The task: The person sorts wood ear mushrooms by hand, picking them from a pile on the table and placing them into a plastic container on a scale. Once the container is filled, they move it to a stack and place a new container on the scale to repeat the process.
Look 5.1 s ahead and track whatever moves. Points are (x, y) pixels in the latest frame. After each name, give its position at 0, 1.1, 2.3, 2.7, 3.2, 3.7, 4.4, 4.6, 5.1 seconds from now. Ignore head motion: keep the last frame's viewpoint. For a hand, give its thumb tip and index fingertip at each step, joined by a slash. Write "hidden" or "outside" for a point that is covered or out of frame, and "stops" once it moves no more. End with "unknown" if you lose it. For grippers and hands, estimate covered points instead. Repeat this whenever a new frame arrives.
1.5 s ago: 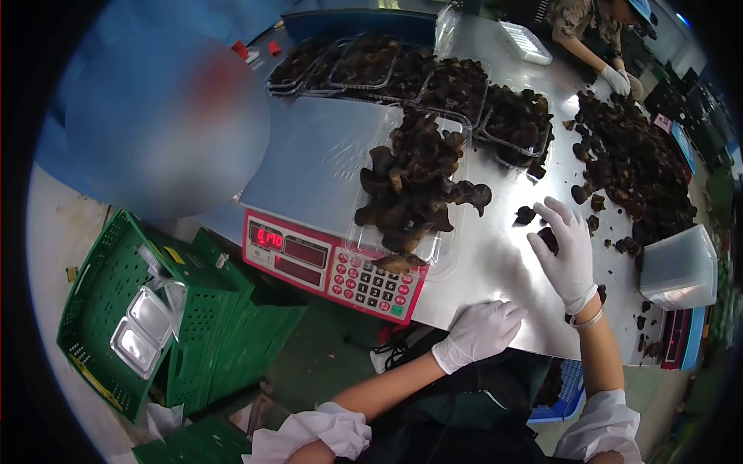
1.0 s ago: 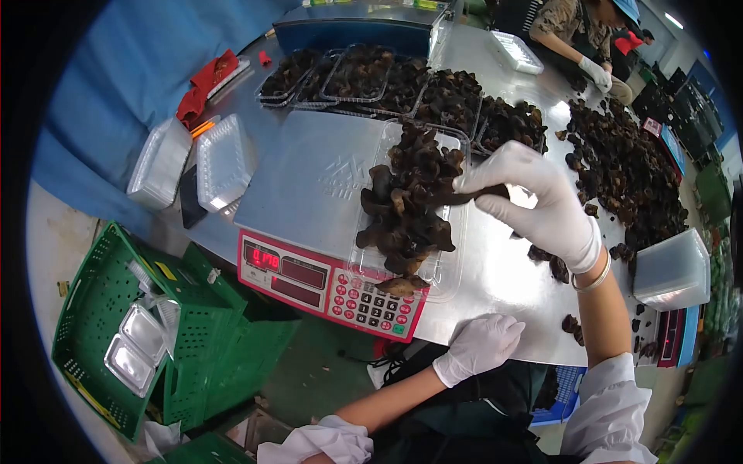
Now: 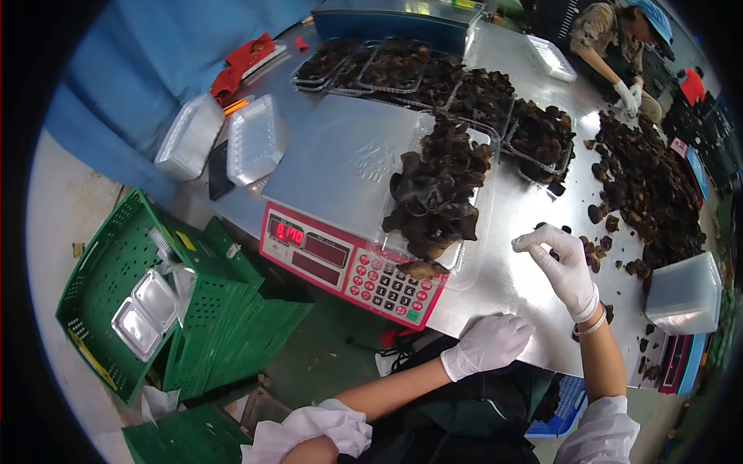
clear plastic tray filled with mushrooms: (439, 195) (439, 195) (481, 92) (462, 82) (477, 91) stops
clear ribbed plastic tray: hidden hidden hidden hidden hidden (727, 312) (715, 300) (715, 301) (718, 231)
left hand: (522, 339)/(529, 329) (373, 224)/(377, 208) (445, 96)/(442, 91) (427, 85)/(426, 81) (438, 75)/(440, 70) (718, 318)/(720, 312) (705, 316)/(701, 306) (708, 314)/(701, 306) unknown
right hand: (527, 250)/(517, 248) (493, 219)/(493, 216) (508, 97)/(511, 103) (488, 87)/(492, 97) (613, 229)/(605, 239) (635, 336)/(627, 333) stops

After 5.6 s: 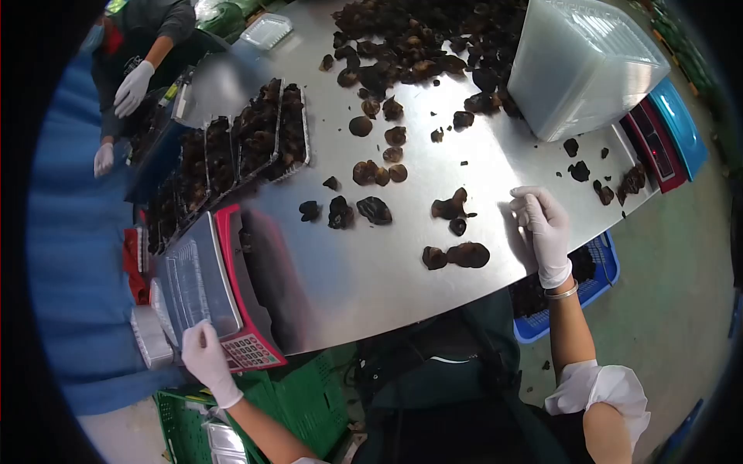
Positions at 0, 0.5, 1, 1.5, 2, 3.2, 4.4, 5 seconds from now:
handful of wood ear mushrooms: hidden (349, 219) (349, 219) (359, 218) (364, 229) (395, 257) (192, 306) (187, 295)
left hand: (202, 324)/(199, 323) (314, 231)/(298, 197) (337, 200)/(321, 174) (328, 217)/(332, 211) (355, 228)/(347, 210) (413, 299)/(361, 227) (209, 320)/(178, 296) (200, 328)/(167, 304)
right hand: (525, 197)/(513, 196) (400, 248)/(391, 232) (374, 185)/(370, 169) (399, 187)/(387, 155) (387, 224)/(383, 207) (423, 263)/(417, 235) (209, 307)/(179, 290) (297, 251)/(295, 211)

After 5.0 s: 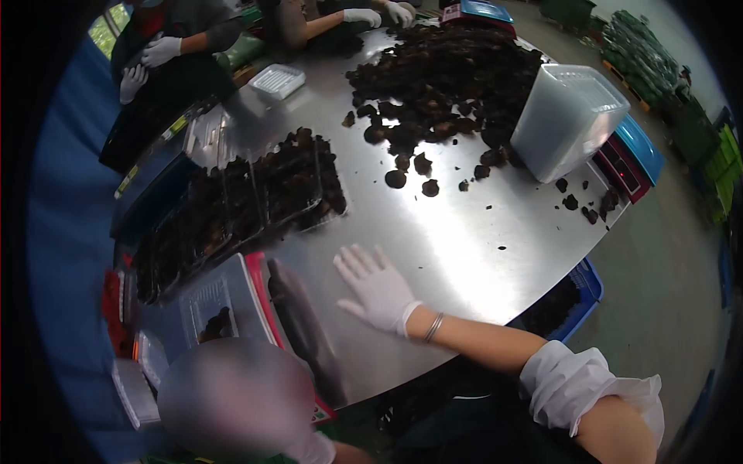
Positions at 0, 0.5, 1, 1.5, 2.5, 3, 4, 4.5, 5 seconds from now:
brown mushroom with a pale stem: hidden hidden hidden hidden (420, 301) (420, 301) (403, 295) (387, 285) (387, 285)
round dark mushroom: hidden hidden hidden hidden hidden (438, 251) (437, 291) (427, 285) (407, 302)
left hand: (255, 382)/(214, 351) (401, 287)/(398, 265) (402, 260)/(407, 249) (402, 257)/(405, 242) (392, 256)/(371, 232) (390, 311)/(379, 292) (397, 307)/(389, 297) (411, 304)/(401, 272) (383, 319)/(382, 282)
right hand: (343, 297)/(340, 256) (570, 226)/(578, 209) (467, 50)/(498, 38) (479, 79)/(501, 82) (451, 269)/(438, 232) (480, 261)/(471, 242) (449, 315)/(448, 297) (444, 305)/(442, 290) (457, 284)/(455, 269)

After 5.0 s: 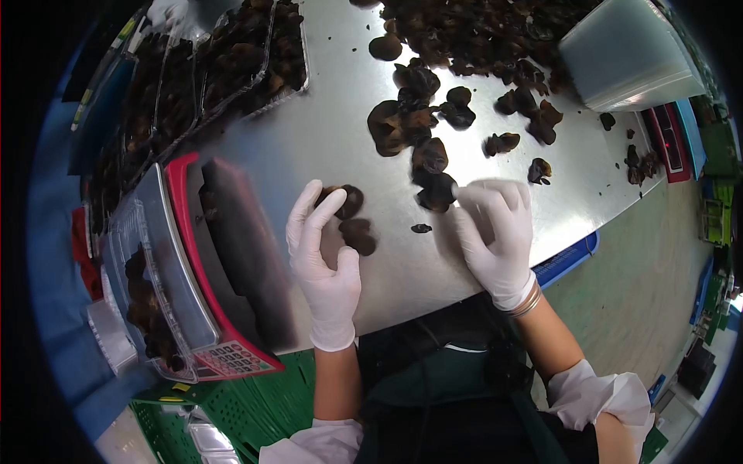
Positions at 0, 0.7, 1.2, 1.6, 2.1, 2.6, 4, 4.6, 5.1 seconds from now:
small black mushroom: (437, 191) (634, 229) hidden hidden hidden hidden hidden hidden hidden
large brown mushroom: (390, 126) (390, 126) (390, 126) (390, 126) (393, 135) (355, 159) stops
curled dark brown mushroom: (430, 157) (430, 157) (430, 157) (430, 157) (429, 161) (411, 204) (367, 237) stops
crinkled black mushroom: (457, 108) (457, 108) (457, 108) (457, 108) (440, 133) (421, 161) (509, 195) (605, 192) (605, 192)
left hand: (342, 251)/(342, 197) (341, 253)/(337, 191) (390, 234)/(366, 184) (397, 239)/(370, 186) (392, 160)/(384, 118) (350, 191)/(338, 151) (335, 189)/(331, 160) (339, 192)/(334, 161) (400, 213)/(419, 177)
right hand: (458, 215)/(459, 194) (626, 242)/(629, 227) (581, 238)/(609, 205) (504, 184)/(489, 160) (449, 132)/(406, 97) (441, 243)/(428, 182) (523, 171)/(522, 160) (456, 203)/(432, 185) (509, 215)/(507, 186)

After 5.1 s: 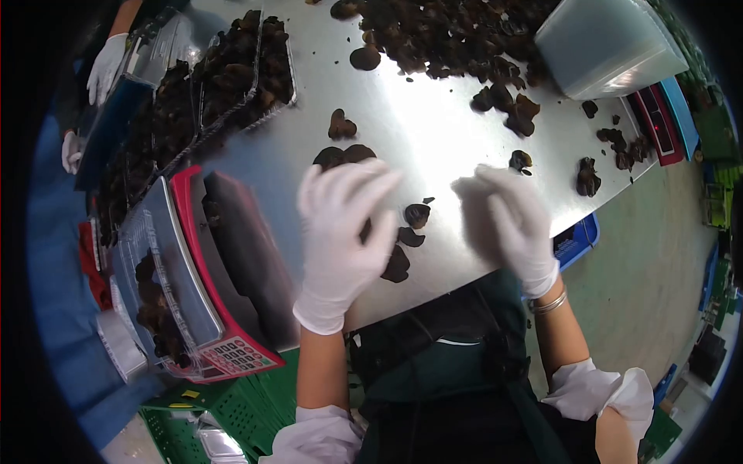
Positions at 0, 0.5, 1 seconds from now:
left hand: (379, 209)/(394, 176) (360, 212)/(362, 205) (313, 164)/(315, 144)
right hand: (486, 206)/(482, 178) (417, 248)/(423, 182) (544, 148)/(557, 107)

